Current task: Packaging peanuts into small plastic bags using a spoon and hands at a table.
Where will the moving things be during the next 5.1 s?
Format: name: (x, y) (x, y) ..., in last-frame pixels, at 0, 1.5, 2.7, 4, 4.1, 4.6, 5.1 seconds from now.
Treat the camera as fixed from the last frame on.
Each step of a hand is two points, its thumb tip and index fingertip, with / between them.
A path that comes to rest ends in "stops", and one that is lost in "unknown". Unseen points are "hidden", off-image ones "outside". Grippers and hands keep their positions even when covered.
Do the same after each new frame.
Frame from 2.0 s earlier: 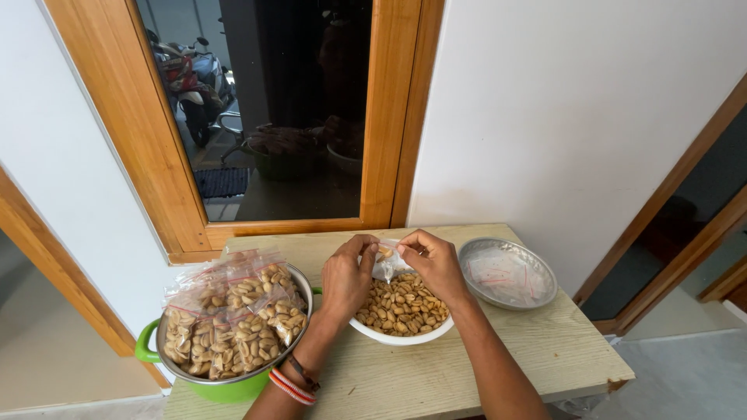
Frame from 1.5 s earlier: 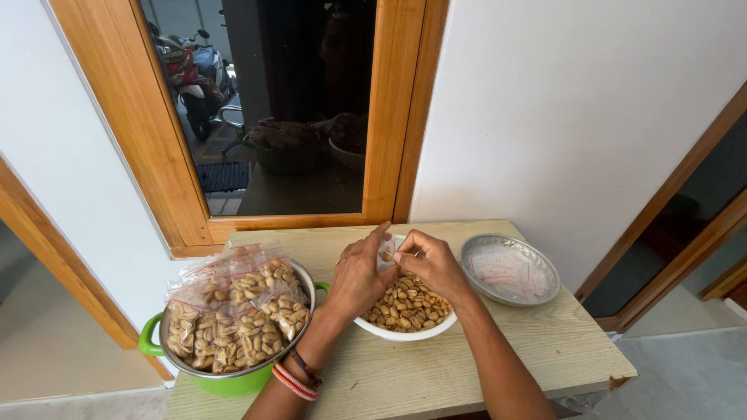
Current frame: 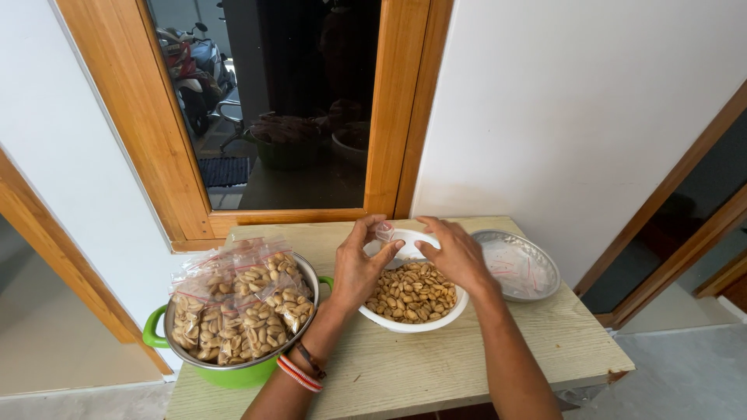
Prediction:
small clear zip bag: (382, 234) (386, 242) (395, 243) (387, 246) (389, 247) (390, 252) (393, 263)
metal spoon: hidden (443, 249) (424, 210) (445, 232) (445, 239) (440, 258) (447, 255)
left hand: (403, 245)/(384, 217) (404, 256)/(388, 217) (403, 264)/(390, 223) (400, 254)/(385, 218) (401, 255)/(388, 218) (400, 264)/(395, 228) (395, 282)/(396, 247)
right hand: (420, 247)/(417, 222) (473, 209)/(464, 212) (451, 163)/(438, 168) (507, 211)/(493, 209) (498, 210)/(484, 211) (475, 216)/(465, 218) (477, 217)/(467, 219)

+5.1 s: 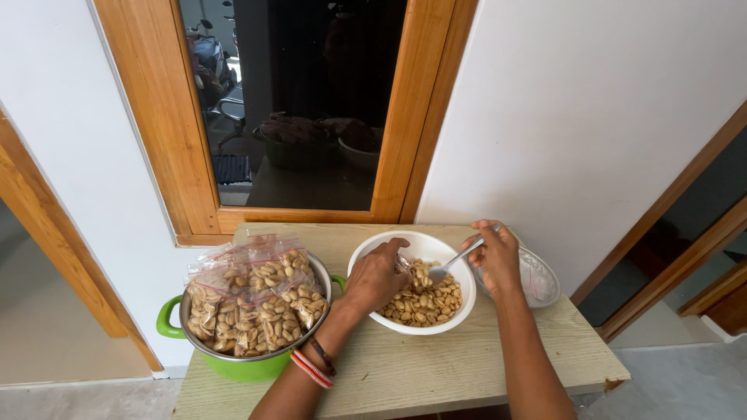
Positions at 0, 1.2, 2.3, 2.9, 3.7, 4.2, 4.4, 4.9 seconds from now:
small clear zip bag: (403, 264) (397, 251) (413, 250) (416, 251) (410, 262) (407, 271) (406, 267) (410, 255)
metal spoon: (454, 259) (443, 275) (433, 280) stops
left hand: (404, 282)/(406, 249) (394, 261)/(403, 230) (411, 271)/(411, 233) (416, 266)/(407, 258) (400, 246)/(404, 245) (404, 251)/(407, 252) (402, 248)/(406, 249) (414, 268)/(413, 239)
right hand: (485, 223)/(475, 225) (491, 242)/(494, 235) (412, 246)/(419, 239) (421, 240)/(418, 232) (413, 246)/(410, 241) (411, 252)/(410, 252) (410, 255)/(410, 237) (417, 249)/(419, 238)

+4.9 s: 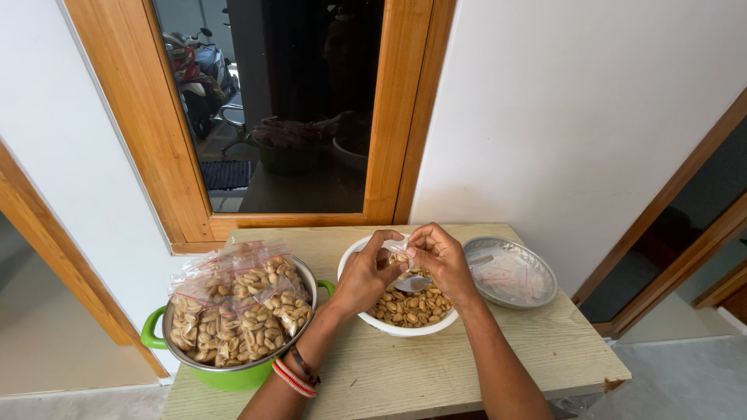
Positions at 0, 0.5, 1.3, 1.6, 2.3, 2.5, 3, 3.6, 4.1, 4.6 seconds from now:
left hand: (403, 270)/(401, 240) (405, 276)/(401, 244) (403, 257)/(401, 248) (404, 256)/(404, 246) (389, 247)/(391, 246) (388, 245)/(389, 245) (389, 245)/(391, 245) (392, 250)/(393, 235) (402, 265)/(400, 232) (408, 273)/(399, 234)

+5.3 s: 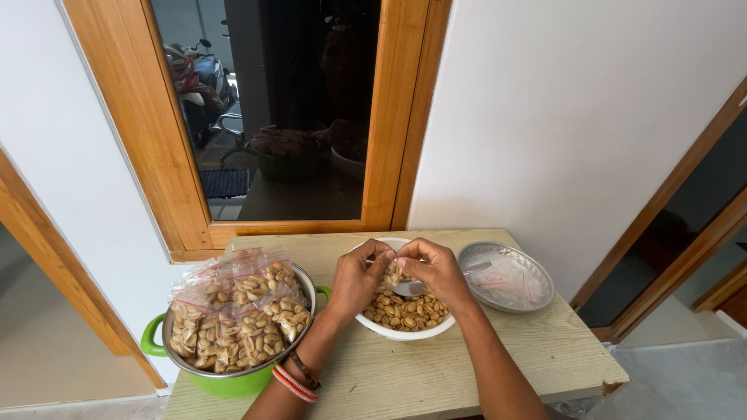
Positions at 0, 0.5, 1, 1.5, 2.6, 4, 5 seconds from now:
left hand: (393, 255)/(395, 254) (404, 277)/(392, 231) (400, 272)/(396, 233) (404, 280)/(406, 244) (403, 287)/(404, 249) (398, 293)/(405, 249) (387, 260)/(383, 234)
right hand: (397, 261)/(395, 252) (397, 260)/(401, 262) (406, 245)/(401, 252) (397, 263)/(400, 265) (401, 266)/(400, 265) (392, 277)/(389, 272) (407, 255)/(406, 249)

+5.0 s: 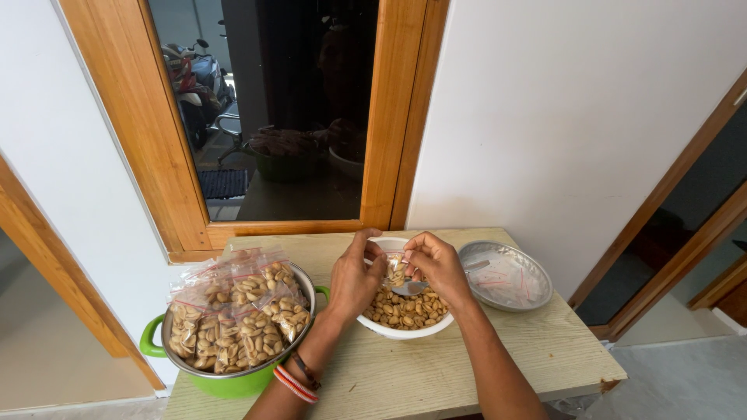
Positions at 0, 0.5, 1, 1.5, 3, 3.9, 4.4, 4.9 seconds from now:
small clear zip bag: (394, 268) (390, 267) (391, 263) (394, 265) (398, 264) (379, 253) stops
metal spoon: (419, 287) (419, 287) (419, 287) (419, 287) (419, 287) (419, 287) (420, 265) (426, 249)
left hand: (385, 260)/(381, 234) (399, 281)/(396, 231) (394, 275)/(394, 232) (397, 280)/(399, 235) (403, 275)/(393, 258) (394, 262)/(383, 248) stops
right hand: (406, 255)/(405, 249) (394, 264)/(396, 259) (392, 264)/(390, 252) (394, 267)/(393, 259) (404, 249)/(401, 265) (482, 221)/(489, 217) (443, 238)/(442, 237) (442, 229)/(434, 242)

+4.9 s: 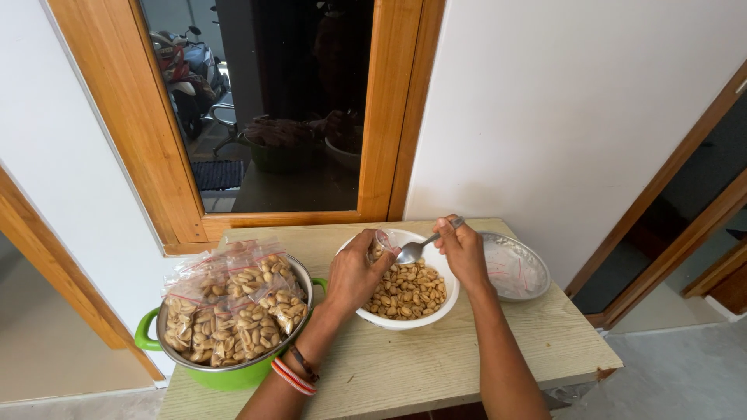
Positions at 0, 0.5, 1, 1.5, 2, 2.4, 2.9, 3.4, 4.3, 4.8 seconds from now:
small clear zip bag: (381, 247) (382, 246) (383, 246) (383, 247) (384, 249) (389, 250) (381, 247) (379, 246) (396, 262) (397, 265)
metal spoon: (428, 241) (437, 241) (437, 244) (428, 253) (453, 225) (396, 227) (404, 255) hidden hidden hidden
right hand: (442, 220)/(434, 233) (452, 215)/(442, 230) (461, 212)/(449, 228) (442, 219)/(434, 236) (493, 184)/(478, 203) (431, 174)/(423, 198) (436, 223)/(433, 230) (395, 249)/(392, 233) (401, 239)/(393, 243) (398, 243)/(392, 237)

